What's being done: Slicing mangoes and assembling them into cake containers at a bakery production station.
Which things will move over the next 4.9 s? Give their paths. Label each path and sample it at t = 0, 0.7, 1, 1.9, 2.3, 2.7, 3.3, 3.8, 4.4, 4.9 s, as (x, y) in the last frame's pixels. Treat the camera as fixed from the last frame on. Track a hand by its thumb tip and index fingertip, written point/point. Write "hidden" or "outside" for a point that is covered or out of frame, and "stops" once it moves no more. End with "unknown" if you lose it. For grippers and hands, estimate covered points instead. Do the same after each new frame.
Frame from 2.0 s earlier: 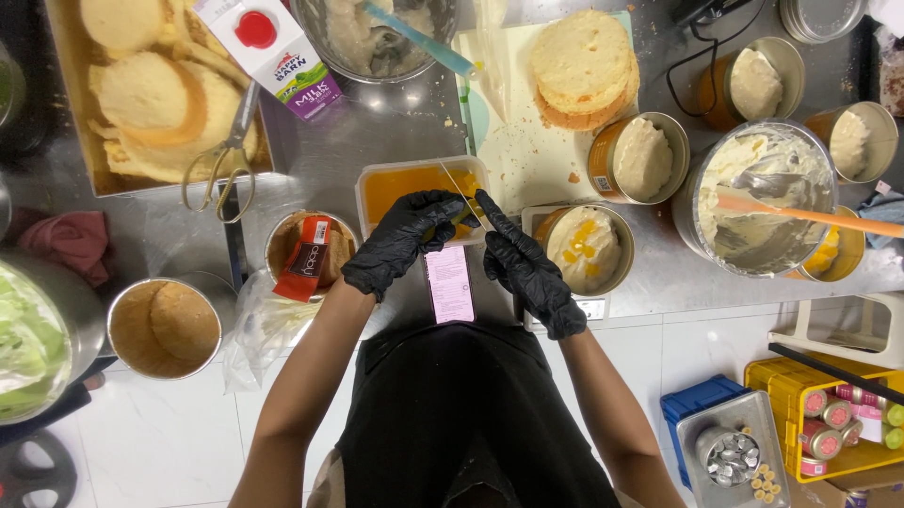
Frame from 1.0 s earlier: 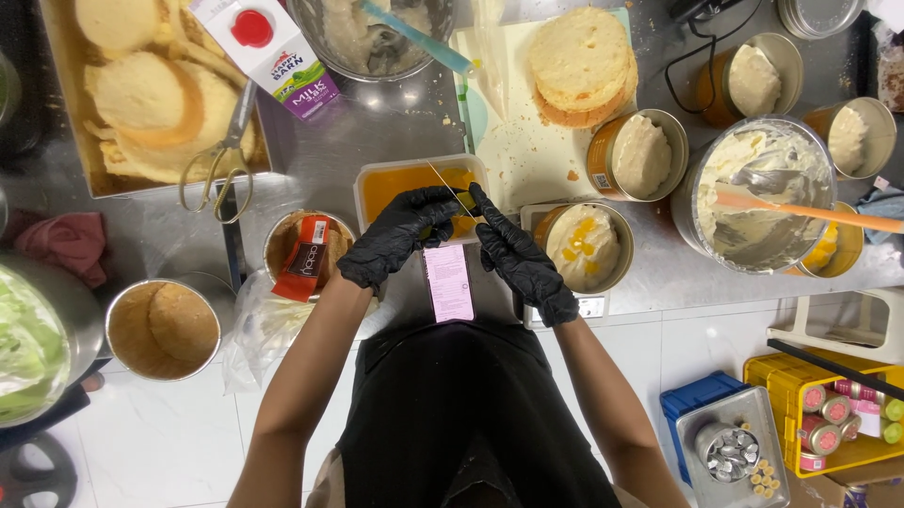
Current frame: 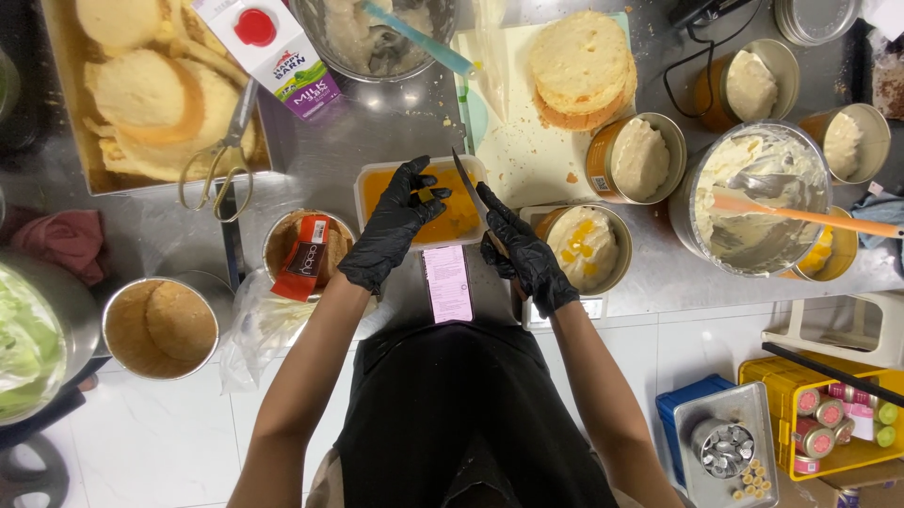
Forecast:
wooden-handled knife: (480, 206) (460, 229) (463, 233) (471, 218) (481, 216) (489, 210) (402, 217) (410, 225) stops
mango slice: (425, 193) (454, 214) (459, 221) (463, 204) (463, 205) hidden hidden hidden hidden hidden
left hand: (439, 208)/(429, 162) (447, 231)/(448, 183) (453, 236)/(460, 190) (452, 207)/(451, 170) (455, 213)/(451, 168) (447, 196)/(450, 158) (409, 233)/(392, 192) (402, 245)/(376, 210) (382, 301)/(358, 273) (380, 300)/(365, 272)
right hand: (490, 216)/(479, 191) (477, 257)/(468, 212) (481, 263)/(470, 218) (480, 239)/(479, 199) (493, 232)/(483, 204) (502, 224)/(493, 198) (445, 218)/(429, 190) (449, 198)/(446, 192) (456, 201)/(451, 196) (455, 185)/(454, 177)

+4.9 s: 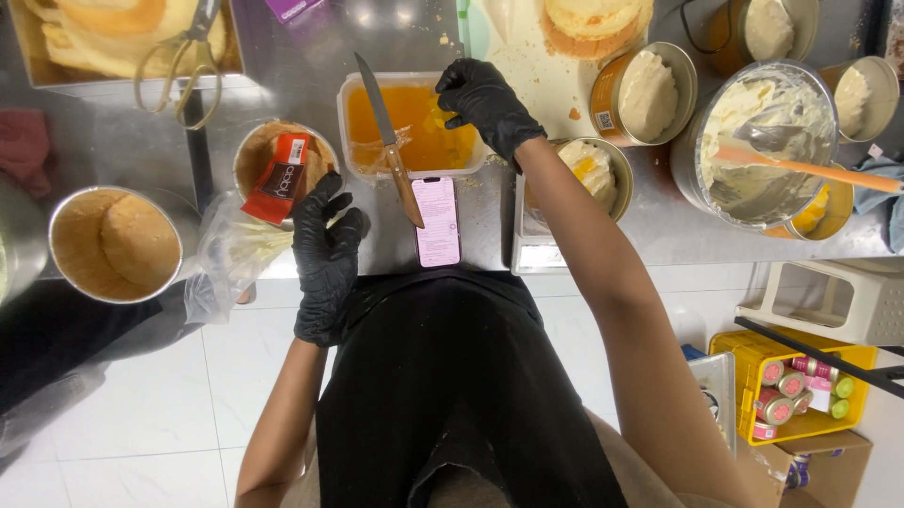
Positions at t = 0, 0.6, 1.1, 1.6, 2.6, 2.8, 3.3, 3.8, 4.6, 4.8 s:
handful of diced mango: (446, 113) (428, 120) (431, 121) (441, 127) (590, 173) (578, 185) stops
left hand: (352, 221)/(334, 185) (366, 204)/(357, 173) (375, 198)/(367, 166) (413, 150)/(417, 126) (526, 174)/(532, 157) (500, 182)/(511, 163) (480, 190)/(491, 172) (456, 183)/(462, 162) (413, 168)/(416, 142) (361, 153)/(354, 128)
right hand: (440, 100)/(440, 91) (419, 130)/(428, 108) (431, 118)/(432, 105) (439, 114)/(436, 97) (576, 167)/(580, 153) (567, 197)/(562, 175) (581, 194)/(578, 173) (601, 196)/(598, 180) (565, 207)/(570, 187) (523, 186)/(520, 165)

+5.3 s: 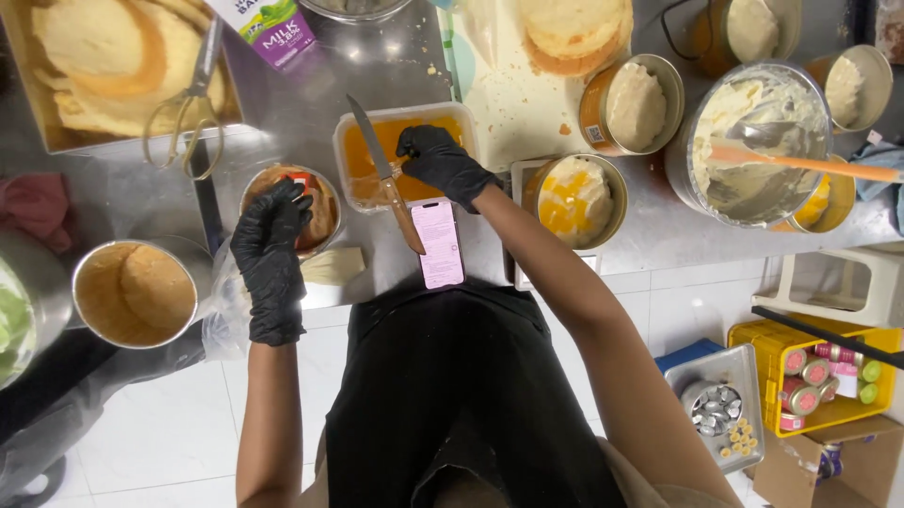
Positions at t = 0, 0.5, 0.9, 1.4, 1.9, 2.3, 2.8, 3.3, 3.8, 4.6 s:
wooden-handled knife: (386, 175) (357, 191) (359, 193) (367, 194) (363, 194) (360, 193) (345, 182) (393, 177) (399, 170) (379, 171)
left hand: (297, 211)/(286, 191) (408, 223)/(395, 227) (403, 208)/(393, 239) (395, 204)/(383, 208) (394, 201)/(403, 180) (389, 192)/(393, 187) (372, 191)/(377, 182) (403, 206)/(411, 201) (404, 210)/(419, 198) (401, 206)/(405, 186)
right hand: (405, 166)/(402, 150) (375, 159)/(367, 144) (566, 182)/(561, 160) (605, 193)/(611, 161) (627, 206)/(640, 178) (470, 184)/(460, 149) (436, 144)/(425, 126) (436, 157)/(428, 137) (424, 168)/(415, 149) (487, 149)/(485, 126)

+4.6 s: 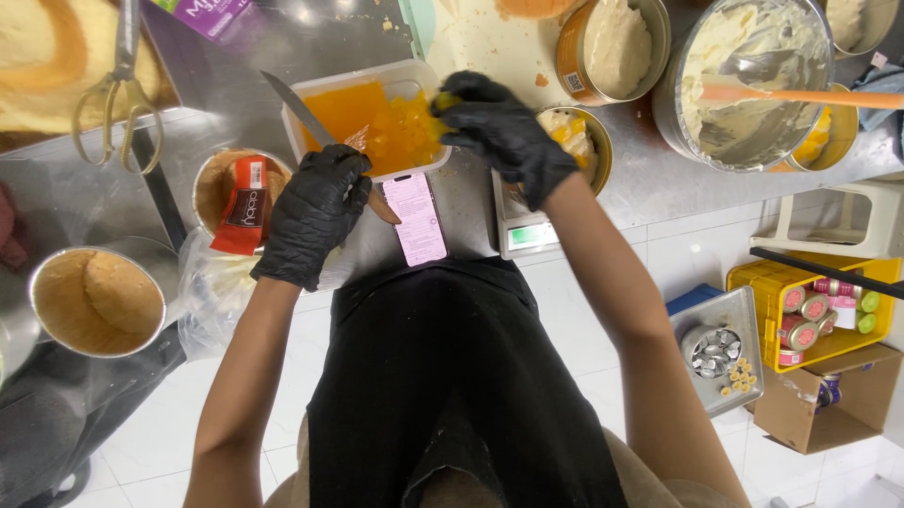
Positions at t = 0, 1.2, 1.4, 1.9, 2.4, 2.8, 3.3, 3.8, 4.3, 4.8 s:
handful of diced mango: (442, 110) (580, 186) (585, 176) (572, 146) (583, 141) (595, 140) (591, 143) (540, 155) (559, 158) (559, 158)
left hand: (362, 186)/(364, 164) (314, 175)/(314, 151) (308, 172)/(310, 148) (293, 172)/(296, 148) (282, 179)/(285, 157) (289, 175)/(292, 153) (285, 176)/(287, 154) (284, 177)/(284, 156) (273, 179)/(275, 155) (307, 175)/(311, 150)
right hand: (449, 114)/(445, 88) (583, 202)/(578, 186) (578, 190)/(574, 173) (555, 158)/(557, 125) (592, 156)/(584, 134) (599, 150)/(598, 130) (589, 155)/(595, 130) (534, 170)/(531, 143) (628, 145)/(638, 120) (636, 186)/(628, 173)

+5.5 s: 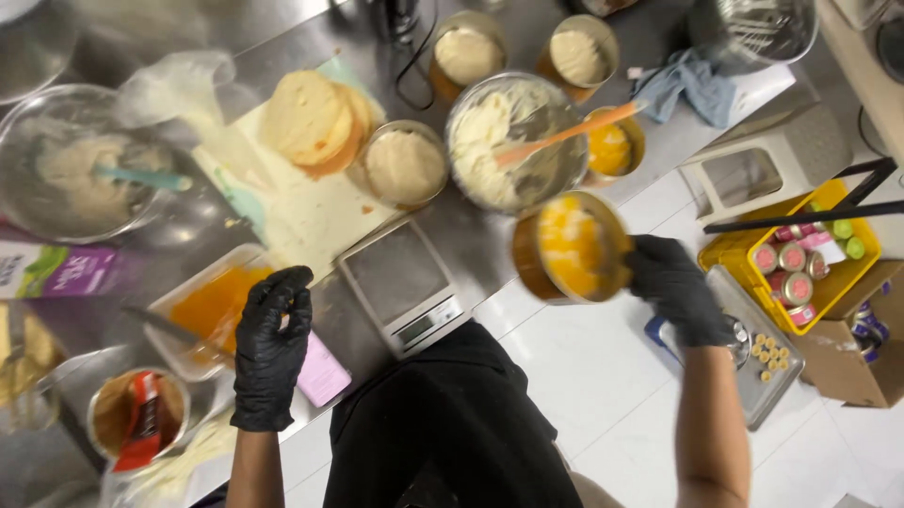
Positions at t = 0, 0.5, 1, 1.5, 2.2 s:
gold cake tin with cream and mango: (572, 248) (680, 208) (691, 190) (711, 180) (711, 180)
left hand: (305, 295)/(305, 276) (350, 271)/(349, 246) (352, 260)/(353, 236) (338, 243)/(334, 220) (323, 251)/(317, 230)
right hand: (633, 255)/(629, 245) (703, 225)/(697, 238) (661, 157)/(665, 170) (755, 110)/(759, 125) (734, 81)/(725, 91)

